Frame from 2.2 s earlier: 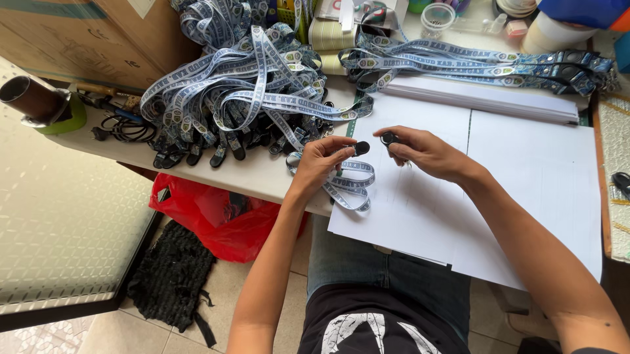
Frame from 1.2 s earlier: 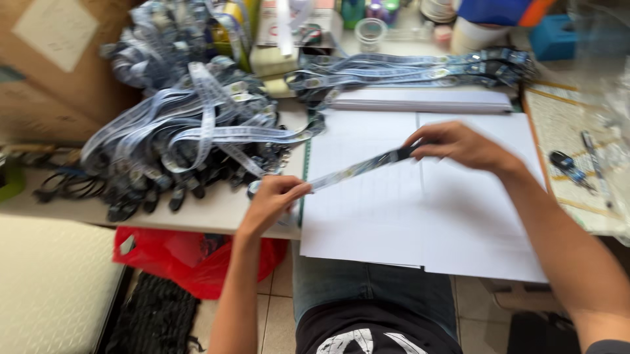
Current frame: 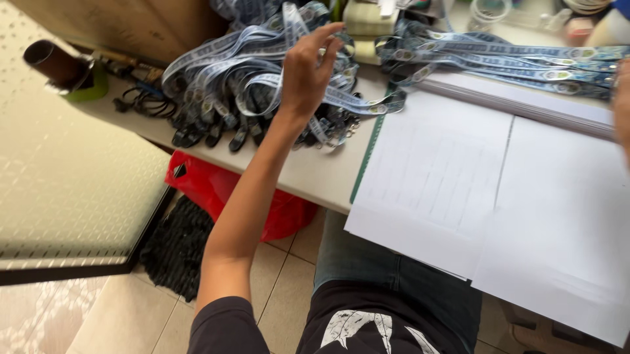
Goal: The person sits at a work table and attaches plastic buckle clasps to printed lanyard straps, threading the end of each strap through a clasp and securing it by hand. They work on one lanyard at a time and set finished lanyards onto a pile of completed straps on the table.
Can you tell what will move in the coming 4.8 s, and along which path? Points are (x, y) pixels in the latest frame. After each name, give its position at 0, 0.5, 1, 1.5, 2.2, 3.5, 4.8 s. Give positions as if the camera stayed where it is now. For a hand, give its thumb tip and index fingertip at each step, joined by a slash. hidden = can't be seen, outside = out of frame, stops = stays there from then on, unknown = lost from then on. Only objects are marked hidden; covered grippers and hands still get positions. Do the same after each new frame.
blue printed lanyard strap: hidden hidden hidden hidden (288, 108) (178, 44) (319, 167)
black buckle clasp with short strap and hook: hidden (356, 127) (363, 111) (400, 123) (459, 137) (437, 133) (448, 126)
left hand: (338, 41)/(340, 24) (267, 114)/(266, 101) (304, 139)/(298, 129) (300, 126)/(298, 120) (303, 115)/(305, 109) outside (421, 131)/(424, 122)
right hand: (598, 75)/(598, 71) (364, 133)/(364, 122) (365, 117)/(370, 105) (411, 135)/(401, 118) (465, 136)/(461, 131) (450, 133)/(444, 125) (448, 139)/(446, 120)

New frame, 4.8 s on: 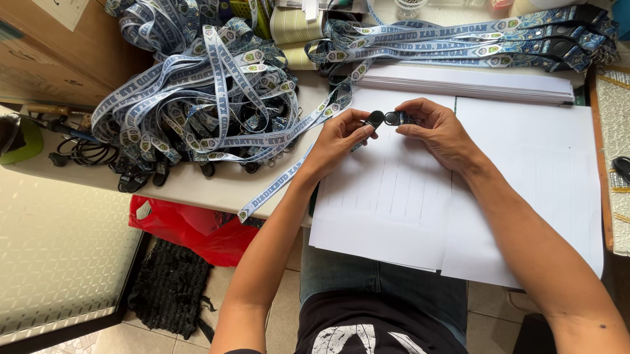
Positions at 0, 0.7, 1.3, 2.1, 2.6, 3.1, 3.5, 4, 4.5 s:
blue printed lanyard strap: (276, 185) (276, 184) (279, 184) (427, 61) (454, 32) (424, 39) hidden hidden hidden
black buckle clasp with short strap and hook: (398, 118) (398, 120) (401, 131) (585, 26) (597, 25) hidden hidden hidden hidden
blue printed lanyard strap: (251, 142) (251, 142) (251, 142) (251, 142) (251, 142) (251, 142) (251, 142) (253, 139) (215, 130)
black buckle clasp with short strap and hook: hidden hidden hidden hidden hidden hidden (257, 162) (256, 154) (262, 135)
left hand: (372, 128)/(376, 118) (370, 128)/(376, 116) (377, 139)/(383, 130) (315, 63)/(295, 88) (349, 20)/(336, 4) (253, 44)/(246, 34) (227, 142)/(223, 139) (221, 153)/(219, 140) (191, 116)/(191, 110)
right hand: (400, 131)/(395, 112) (401, 133)/(396, 114) (397, 144)/(390, 126) (564, 50)/(578, 28) (582, 37)/(602, 8) unknown

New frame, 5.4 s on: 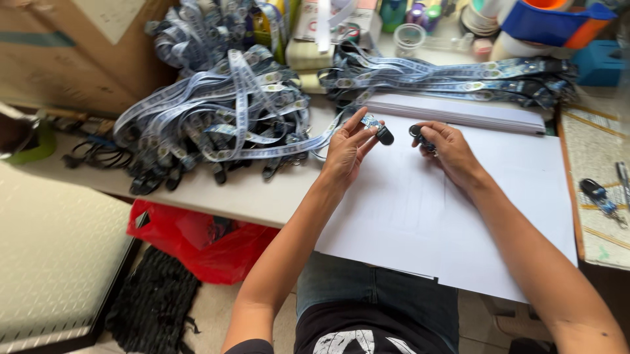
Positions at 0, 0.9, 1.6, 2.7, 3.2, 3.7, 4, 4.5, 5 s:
blue printed lanyard strap: (281, 150) (293, 151) (297, 148) (406, 87) (443, 71) (414, 70) hidden hidden hidden
black buckle clasp with short strap and hook: (420, 136) (408, 140) (412, 143) (526, 102) (577, 68) hidden hidden hidden hidden
black buckle clasp with short strap and hook: hidden hidden hidden hidden hidden hidden hidden (310, 132) (394, 144)
left hand: (374, 130)/(366, 110) (377, 133)/(365, 109) (381, 131)/(377, 113) (305, 80)/(303, 68) (344, 54)/(323, 29) (276, 86)/(274, 74) (244, 134)/(243, 125) (216, 164)/(213, 147) (170, 138)/(164, 137)
right hand: (424, 129)/(413, 130) (412, 145)/(403, 134) (412, 146)/(406, 136) (522, 100)/(520, 94) (579, 63)/(588, 51) unknown

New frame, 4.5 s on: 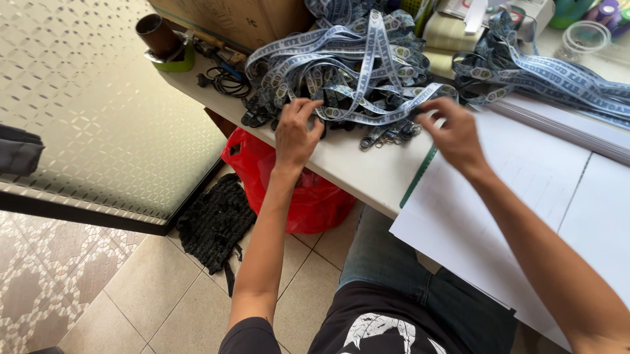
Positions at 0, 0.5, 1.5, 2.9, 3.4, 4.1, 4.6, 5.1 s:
blue printed lanyard strap: hidden hidden hidden (296, 59) (341, 111) (397, 177) (405, 184) (409, 184)
black buckle clasp with short strap and hook: (418, 115) (507, 156) (508, 157) (507, 152) (507, 153) (493, 151) (489, 157) (492, 156)
left hand: (318, 119)/(320, 103) (285, 83)/(280, 80) (406, 127)/(412, 111) (266, 51)/(271, 61) unknown
right hand: (420, 120)/(422, 113) (509, 143)/(495, 142) (534, 146)/(498, 142) (507, 152)/(496, 140) (507, 154)/(495, 141) (499, 158)/(492, 144) (496, 161)/(486, 151) (499, 159)/(489, 149)

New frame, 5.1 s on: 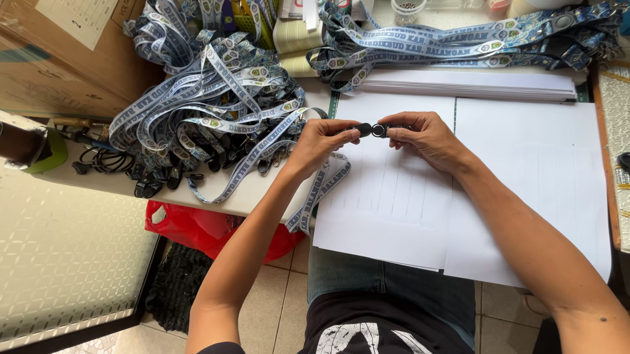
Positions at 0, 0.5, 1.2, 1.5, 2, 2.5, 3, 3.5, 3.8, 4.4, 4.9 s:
blue printed lanyard strap: (320, 189) (319, 191) (313, 195) (305, 190) (460, 4) (424, 32) hidden hidden hidden hidden hidden
black buckle clasp with short strap and hook: (384, 131) (384, 136) (378, 147) (439, 90) (617, 4) hidden hidden hidden hidden hidden hidden
blue printed lanyard strap: (253, 158) (253, 158) (253, 158) (253, 158) (253, 158) (253, 158) (253, 158) (253, 158) (260, 155) (254, 154) (292, 149)
black buckle clasp with short strap and hook: hidden hidden hidden hidden hidden hidden hidden (316, 120) (348, 107) (406, 122) (398, 126)
left hand: (356, 133)/(361, 127) (366, 138)/(370, 131) (358, 146)/(362, 137) (350, 129)/(350, 136) outside (388, 131)/(387, 112) (271, 192)/(269, 185) (251, 197)/(250, 191) (209, 181)/(201, 171) (183, 139)/(183, 131) (345, 119)/(357, 122)
right hand: (390, 132)/(380, 125) (390, 136)/(379, 130) (383, 148)/(378, 149) (443, 93)/(437, 98) (610, 12)/outside (516, 55)/(520, 46) (332, 132)/(330, 127) (314, 124)/(317, 115) (357, 107)/(358, 112) (414, 113)/(414, 128) (404, 121)/(401, 134)

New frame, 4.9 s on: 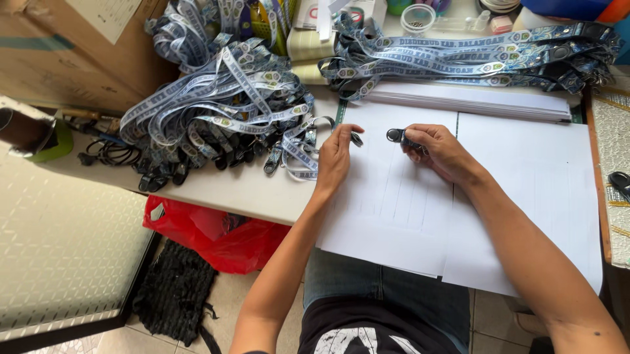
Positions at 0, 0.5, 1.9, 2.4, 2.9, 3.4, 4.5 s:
blue printed lanyard strap: (298, 152) (302, 151) (425, 70) (449, 51) (452, 50) (456, 50) (428, 47)
black buckle clasp with short strap and hook: (402, 137) (395, 145) (586, 66) (606, 33) (597, 55) (590, 40) hidden
left hand: (351, 127)/(361, 131) (369, 149)/(369, 129) (336, 72)/(326, 77) (356, 34)/(354, 22) (352, 41)/(351, 37) (351, 46)/(356, 33) (275, 73)/(279, 61)
right hand: (408, 133)/(404, 145) (403, 142)/(395, 151) (579, 64)/(574, 63) (597, 48)/(609, 28) (589, 59)/(607, 52) (587, 41)/(605, 33) (505, 98)/(503, 92)

